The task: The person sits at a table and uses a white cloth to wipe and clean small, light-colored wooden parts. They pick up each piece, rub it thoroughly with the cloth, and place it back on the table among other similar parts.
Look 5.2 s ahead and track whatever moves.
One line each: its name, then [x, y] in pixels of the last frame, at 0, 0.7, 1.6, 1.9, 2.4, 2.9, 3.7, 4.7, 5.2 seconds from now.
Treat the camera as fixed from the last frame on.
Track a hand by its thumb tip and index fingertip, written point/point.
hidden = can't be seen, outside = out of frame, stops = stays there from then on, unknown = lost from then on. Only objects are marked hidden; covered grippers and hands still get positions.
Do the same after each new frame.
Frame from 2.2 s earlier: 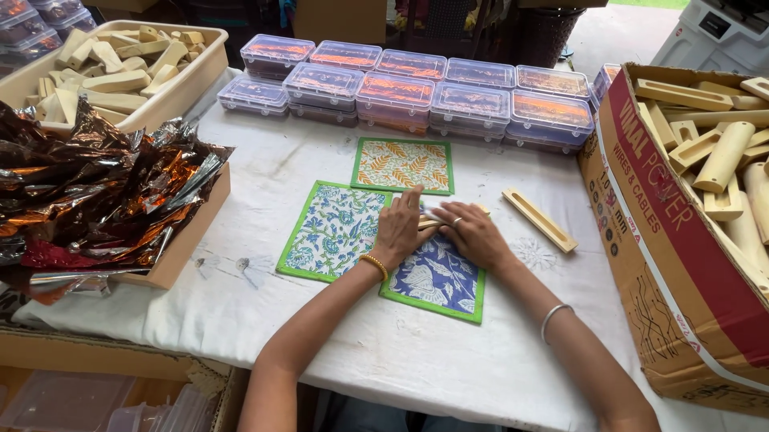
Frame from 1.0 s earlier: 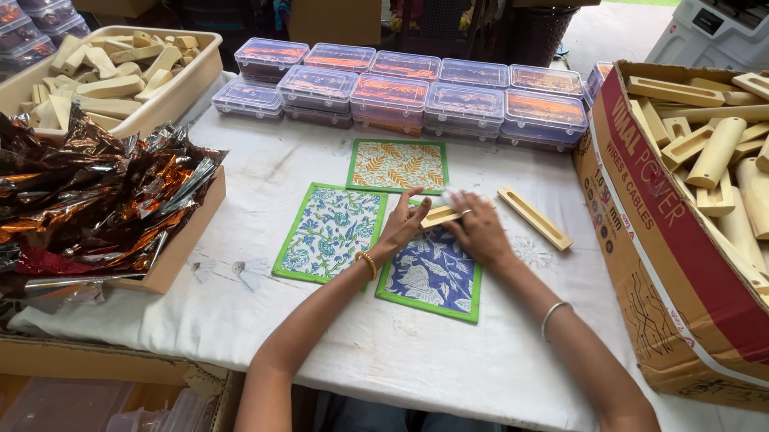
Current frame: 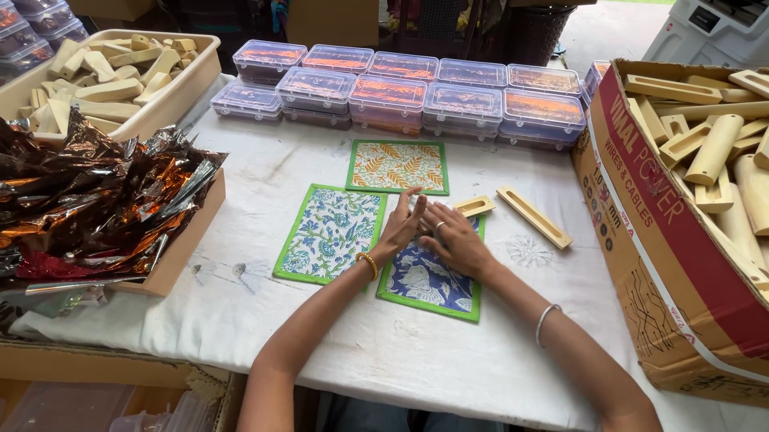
white wiping cloth: [423, 206] [439, 204] [469, 193] [425, 202] [426, 212] [478, 199] [430, 202] [461, 202] [459, 206]
left hand: [422, 199]/[419, 188] [419, 199]/[417, 188] [420, 197]/[416, 185] [418, 198]/[415, 188] [418, 199]/[415, 188] [440, 230]/[437, 190] [430, 222]/[419, 185] [430, 217]/[428, 196] [439, 219]/[436, 210]
right hand: [422, 237]/[424, 205] [437, 224]/[439, 198] [452, 215]/[465, 190] [421, 238]/[427, 201] [414, 242]/[419, 209] [479, 199]/[475, 194] [440, 220]/[437, 199] [468, 207]/[461, 194] [464, 209]/[461, 195]

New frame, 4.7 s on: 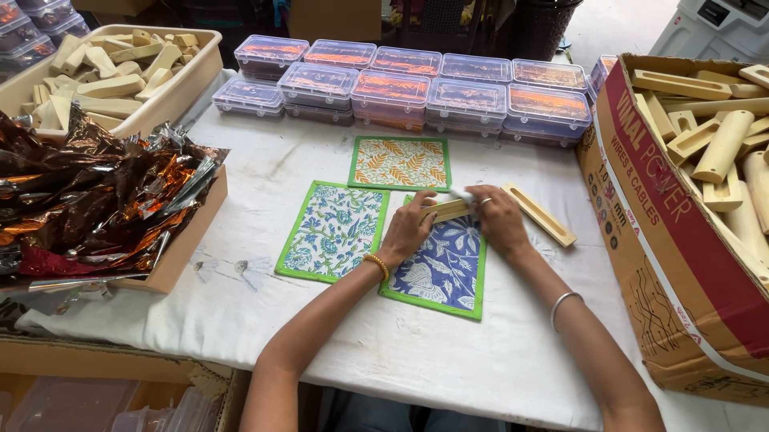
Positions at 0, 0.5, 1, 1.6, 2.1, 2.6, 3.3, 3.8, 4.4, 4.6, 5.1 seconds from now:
slotted light wooden holder: [454, 209] [456, 211] [457, 213] [460, 216] [434, 177] [467, 207] [459, 191] [465, 213] [461, 195] [469, 205] [465, 202]
white wiping cloth: [466, 199] [463, 203] [473, 195] [476, 200] [454, 203] [479, 204] [460, 205] [489, 201] [465, 201] [496, 187] [476, 199]
left hand: [434, 215]/[433, 193] [443, 216]/[441, 208] [445, 217]/[445, 207] [448, 221]/[447, 211] [425, 201]/[426, 197] [448, 230]/[456, 208] [441, 226]/[446, 196] [437, 243]/[453, 212] [440, 227]/[451, 190] [449, 236]/[461, 200] [446, 234]/[455, 199]
right hand: [473, 204]/[466, 191] [469, 207]/[466, 192] [490, 192]/[486, 194] [496, 188]/[489, 205] [479, 197]/[460, 198] [484, 197]/[472, 196] [457, 206]/[451, 201] [496, 201]/[483, 203] [460, 206]/[458, 201] [491, 196]/[487, 188] [474, 204]/[473, 196]

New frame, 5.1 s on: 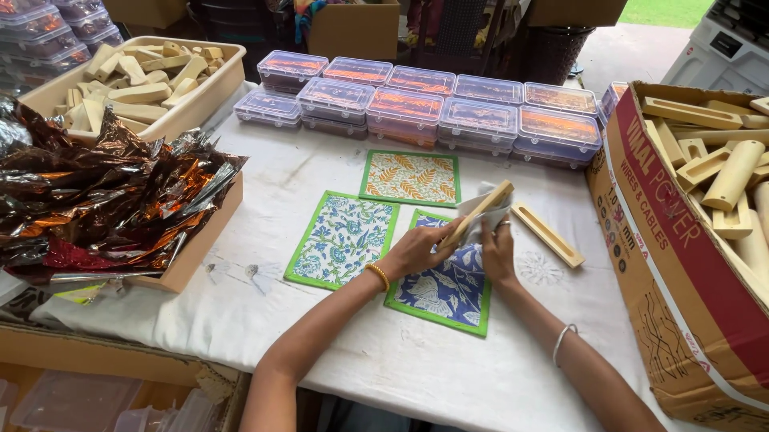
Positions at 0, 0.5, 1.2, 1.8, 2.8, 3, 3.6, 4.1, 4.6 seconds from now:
slotted light wooden holder: [475, 216] [440, 203] [459, 235] [457, 230] [458, 221] stops
white wiping cloth: [485, 214] [455, 215] [436, 234] [440, 231] [450, 227] [463, 222] [459, 221] [472, 220] [476, 213]
left hand: [455, 247]/[465, 212] [433, 213]/[434, 208] [435, 214]/[432, 225] [436, 215]/[431, 224] [443, 238]/[440, 216] [430, 225]/[439, 215] [431, 219]/[439, 217] stops
right hand: [483, 218]/[482, 210] [461, 225]/[465, 215] [440, 253]/[436, 235] [439, 250]/[434, 238] [448, 243]/[445, 226] [461, 236]/[455, 223] [455, 232]/[454, 221] [464, 228]/[465, 218] [478, 221]/[472, 215]

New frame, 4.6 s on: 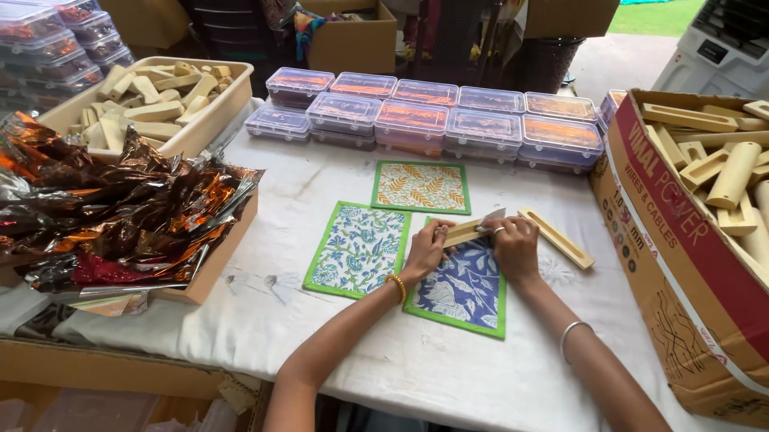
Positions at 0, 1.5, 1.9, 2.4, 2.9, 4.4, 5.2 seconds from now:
white wiping cloth: [491, 222] [482, 221] [476, 222] [478, 221] [479, 220] [477, 227] [484, 226]
left hand: [446, 226]/[454, 225] [430, 219]/[444, 222] [430, 220]/[444, 224] [431, 220]/[445, 224] [437, 227]/[443, 220] [438, 229]/[447, 225] [444, 233]/[447, 226]
right hand: [493, 230]/[488, 223] [481, 231]/[479, 226] stops

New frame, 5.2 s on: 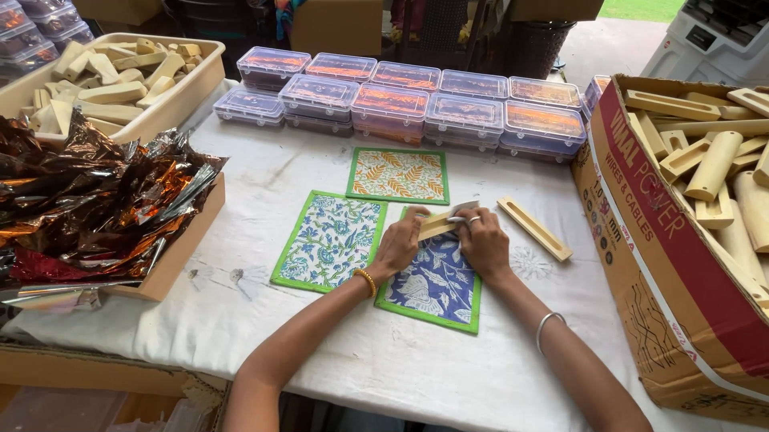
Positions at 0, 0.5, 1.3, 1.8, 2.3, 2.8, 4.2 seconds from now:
slotted light wooden holder: [443, 223] [448, 220] [460, 225] [454, 222] [451, 224] [447, 218] [451, 226]
white wiping cloth: [463, 214] [479, 218] [423, 214] [428, 209] [447, 213] [472, 208] [480, 202]
left hand: [421, 221]/[425, 214] [435, 236]/[436, 221] [427, 238]/[423, 233] [423, 232]/[421, 227] [428, 235]/[422, 233] [428, 229]/[424, 226] [441, 240]/[439, 225]
right hand: [459, 223]/[461, 216] [473, 211]/[473, 206] [426, 237]/[422, 210] [435, 227]/[428, 208] [455, 220]/[453, 202] [471, 217]/[471, 195] [489, 209]/[487, 198]

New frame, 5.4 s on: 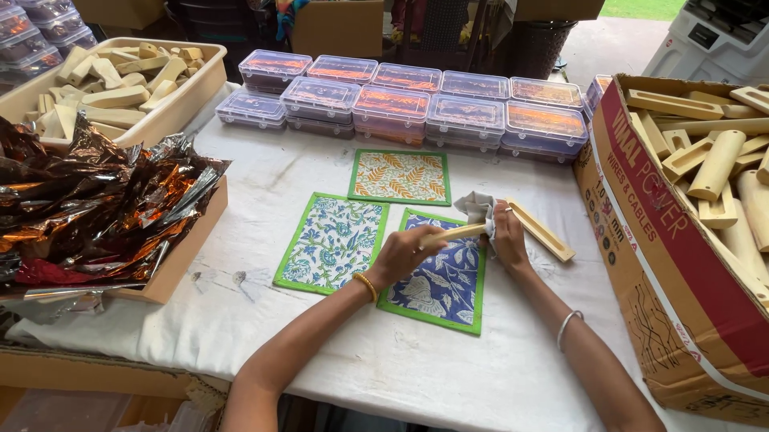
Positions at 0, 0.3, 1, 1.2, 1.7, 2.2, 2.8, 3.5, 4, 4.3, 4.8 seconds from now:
slotted light wooden holder: [454, 235] [444, 226] [420, 227] [437, 235] [442, 238] [445, 233] [447, 229] [442, 240] [439, 241] [433, 237] [431, 246]
white wiping cloth: [478, 212] [473, 210] [453, 230] [483, 213] [476, 208] [471, 211] [473, 208] [469, 218] [464, 219] [460, 218] [433, 233]
left hand: [444, 249]/[442, 236] [428, 228]/[425, 223] [436, 229]/[433, 219] [439, 255]/[435, 223] [436, 251]/[444, 224] [436, 249]/[441, 223] [437, 248]/[440, 221] [433, 248]/[443, 228] [439, 253]/[439, 232] [437, 245]/[432, 229] [430, 250]/[422, 223]
right hand: [499, 205]/[480, 216] [482, 214]/[479, 205] [457, 227]/[451, 228] [501, 211]/[482, 210] [475, 216]/[486, 191] [484, 210]/[473, 216] [482, 214]/[480, 205] [478, 215]/[471, 209] [474, 216]/[470, 209] [462, 219]/[462, 209] [436, 244]/[438, 231]

